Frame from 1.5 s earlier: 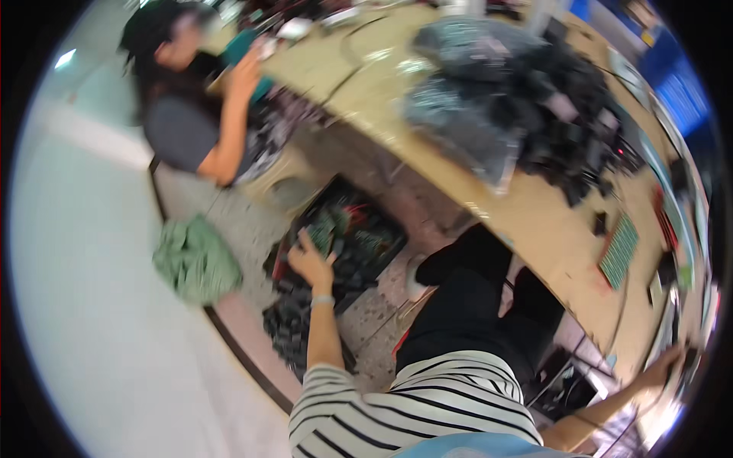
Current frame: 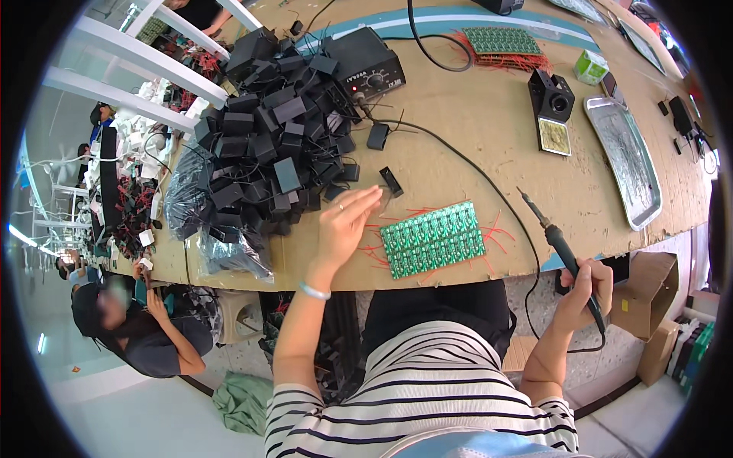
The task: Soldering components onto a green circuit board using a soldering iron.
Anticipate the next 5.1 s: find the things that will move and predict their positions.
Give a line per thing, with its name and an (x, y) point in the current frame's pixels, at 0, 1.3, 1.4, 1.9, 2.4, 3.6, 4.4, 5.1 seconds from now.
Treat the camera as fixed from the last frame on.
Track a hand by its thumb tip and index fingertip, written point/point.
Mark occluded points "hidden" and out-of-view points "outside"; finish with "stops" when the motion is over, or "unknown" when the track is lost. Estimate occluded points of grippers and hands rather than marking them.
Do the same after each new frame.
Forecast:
soldering iron: (560, 246) (433, 275) (432, 279) (462, 283) (463, 287) (438, 291) (458, 286) (468, 288)
left hand: (368, 200)/(376, 187) (382, 243)/(381, 240) (383, 244)/(381, 241) (383, 242)/(380, 242) (369, 255)/(370, 240) (386, 257)/(387, 251) (385, 259)/(385, 253) (277, 186)/(270, 181)
right hand: (585, 264)/(580, 267) (454, 288)/(454, 285) (452, 295)/(449, 291) (481, 303)/(481, 299) (484, 307)/(486, 302) (457, 308)/(456, 302) (476, 308)/(477, 304) (488, 312)/(490, 306)

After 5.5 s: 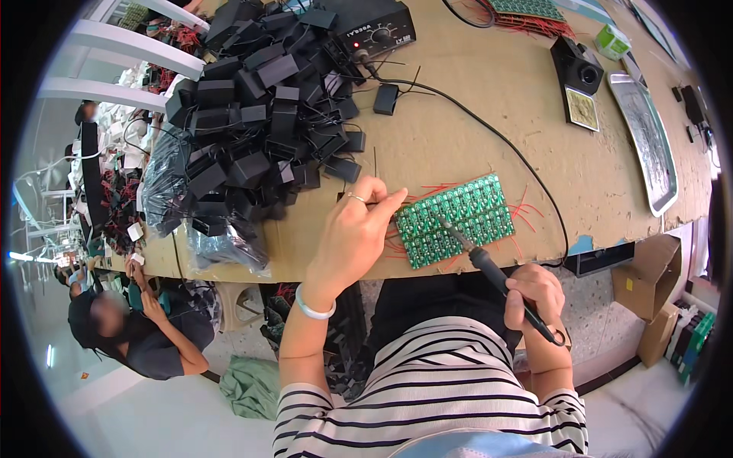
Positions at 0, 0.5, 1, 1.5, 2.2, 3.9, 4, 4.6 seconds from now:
soldering iron: (487, 266) (468, 256) (473, 266) (466, 260) (459, 261) (508, 269) (507, 268) (496, 266)
black box capacitor with leads: hidden (348, 207) (346, 207) (347, 208) (348, 210) hidden hidden (364, 189)
left hand: (388, 208)/(404, 194) (394, 224)/(402, 213) (392, 221)/(399, 211) (401, 217)/(401, 213) (398, 221)/(399, 217) (395, 215)/(394, 207) (390, 213)/(390, 203) (361, 246)/(361, 240)
right hand: (511, 284)/(513, 279) (493, 273)/(493, 269) (493, 287)/(494, 283) (489, 281)/(489, 278) (478, 284)/(480, 279) (519, 297)/(525, 292) (519, 296)/(525, 291) (512, 293)/(521, 286)

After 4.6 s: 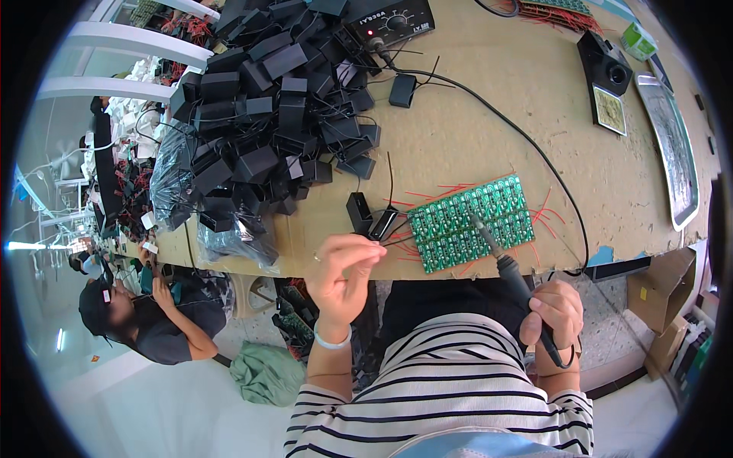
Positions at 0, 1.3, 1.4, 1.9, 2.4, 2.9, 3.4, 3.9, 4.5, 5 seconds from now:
soldering iron: (512, 275) (521, 206) (527, 208) (590, 233) (599, 226) (586, 233) (576, 235) (576, 235) (553, 247) (506, 267)
green circuit board panel with red wires: (472, 223) (425, 228) (426, 226) (481, 201) (485, 206) stops
black box capacitor with leads: (385, 223) (385, 223) (385, 223) (385, 223) (385, 223) (384, 194) (308, 217) stops
left hand: (370, 247)/(370, 241) (397, 252)/(364, 212) (430, 273)/(385, 215) (460, 239)/(471, 159) (355, 207)/(291, 196) (373, 205)/(384, 180) (240, 220)/(248, 196) (317, 199)/(303, 195) (359, 179)/(369, 178) (422, 224)/(434, 213)
right hand: (526, 305)/(536, 299) (499, 257)/(507, 250) (504, 263)/(512, 254) (561, 288)/(564, 279) (576, 286)/(575, 275) (558, 294)/(559, 283) (552, 298)/(555, 285) (552, 296)/(554, 287) (540, 309)/(541, 293) (525, 288)/(524, 278)

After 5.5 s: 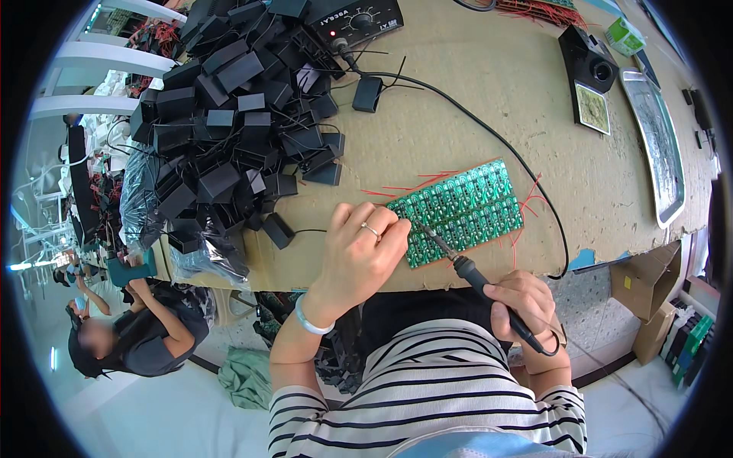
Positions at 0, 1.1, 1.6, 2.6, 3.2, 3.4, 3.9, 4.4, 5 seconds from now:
soldering iron: (472, 275) (503, 281) (510, 274) (485, 259) (462, 261) (463, 262) (504, 271) (509, 280) (481, 270)
black box capacitor with leads: (278, 230) (278, 230) (278, 230) (278, 230) (278, 230) (278, 230) (278, 230) (278, 230) (336, 219)
left hand: (398, 233)/(404, 227) (401, 230)/(403, 227) (300, 219)/(286, 206) (406, 197)/(398, 195) (409, 200)/(404, 199) (411, 201)/(405, 199) (407, 207)/(405, 203) (413, 286)/(428, 272) (405, 226)/(409, 216)
right hand: (492, 298)/(489, 288) (515, 311)/(517, 303) (526, 309)/(527, 295) (511, 281)/(506, 272) (480, 287)/(475, 280) (479, 292)/(477, 282) (518, 298)/(517, 290) (517, 311)/(525, 300) (506, 291)/(501, 283)

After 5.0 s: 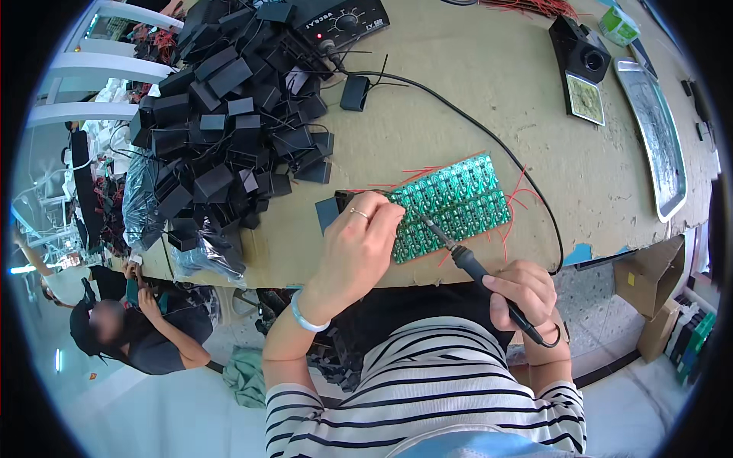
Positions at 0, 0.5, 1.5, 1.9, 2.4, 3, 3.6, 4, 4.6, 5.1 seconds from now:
soldering iron: (471, 264) (459, 275) (518, 267) (519, 270) (501, 263) (471, 245) (463, 255) (498, 265) (503, 273) (480, 268)
left hand: (394, 221)/(397, 211) (400, 224)/(400, 216) (320, 159)/(309, 164) (330, 151)/(322, 157) (392, 197)/(404, 194) (388, 192)/(386, 194) (392, 194)/(386, 194) (388, 194)/(382, 196) (375, 248)/(383, 239) (398, 210)/(404, 203)
right hand: (497, 286)/(491, 277) (478, 297)/(473, 294) (531, 303)/(531, 289) (533, 306)/(534, 293) (521, 288)/(520, 280) (493, 266)/(488, 254) (477, 282)/(473, 273) (515, 292)/(513, 286) (508, 305)/(518, 296) (502, 291)/(498, 283)

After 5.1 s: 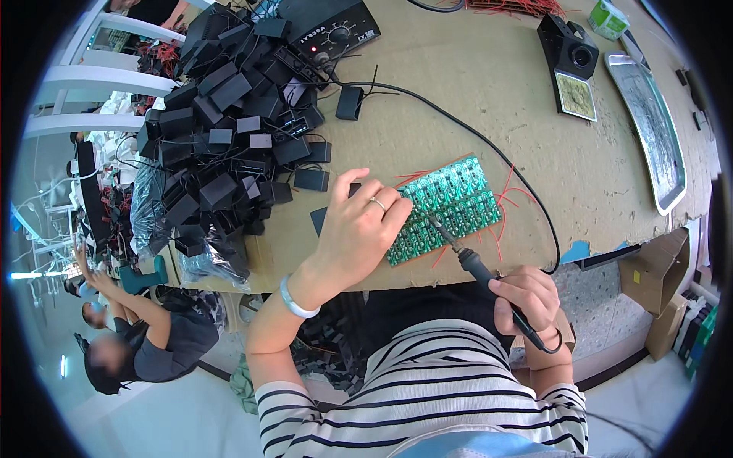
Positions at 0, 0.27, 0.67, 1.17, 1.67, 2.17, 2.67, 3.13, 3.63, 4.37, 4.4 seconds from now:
soldering iron: (476, 268) (469, 265) (468, 267) (488, 276) (511, 268) (550, 258) (551, 269) (494, 262) (480, 257) (515, 266) (513, 266)
green circuit board panel with red wires: (436, 211) (436, 211) (436, 211) (436, 211) (440, 210) (449, 221) stops
black box capacitor with leads: (349, 102) (349, 102) (349, 102) (349, 102) (349, 102) (349, 102) (375, 122) hidden hidden hidden hidden
left hand: (395, 214)/(400, 207) (397, 214)/(404, 209) (398, 215)/(407, 211) (400, 215)/(406, 210) (402, 214)/(405, 208) (438, 265)/(430, 173) (359, 76)/(367, 81) (422, 194)/(423, 191) (421, 195)/(418, 193) stops
right hand: (500, 290)/(494, 282) (493, 289)/(487, 279) (490, 289)/(485, 281) (497, 304)/(499, 297) (522, 298)/(524, 289) (565, 298)/(564, 280) (566, 308)/(566, 293) (514, 287)/(511, 279) (499, 283)/(494, 276) (531, 296)/(530, 287) (530, 297)/(529, 288)

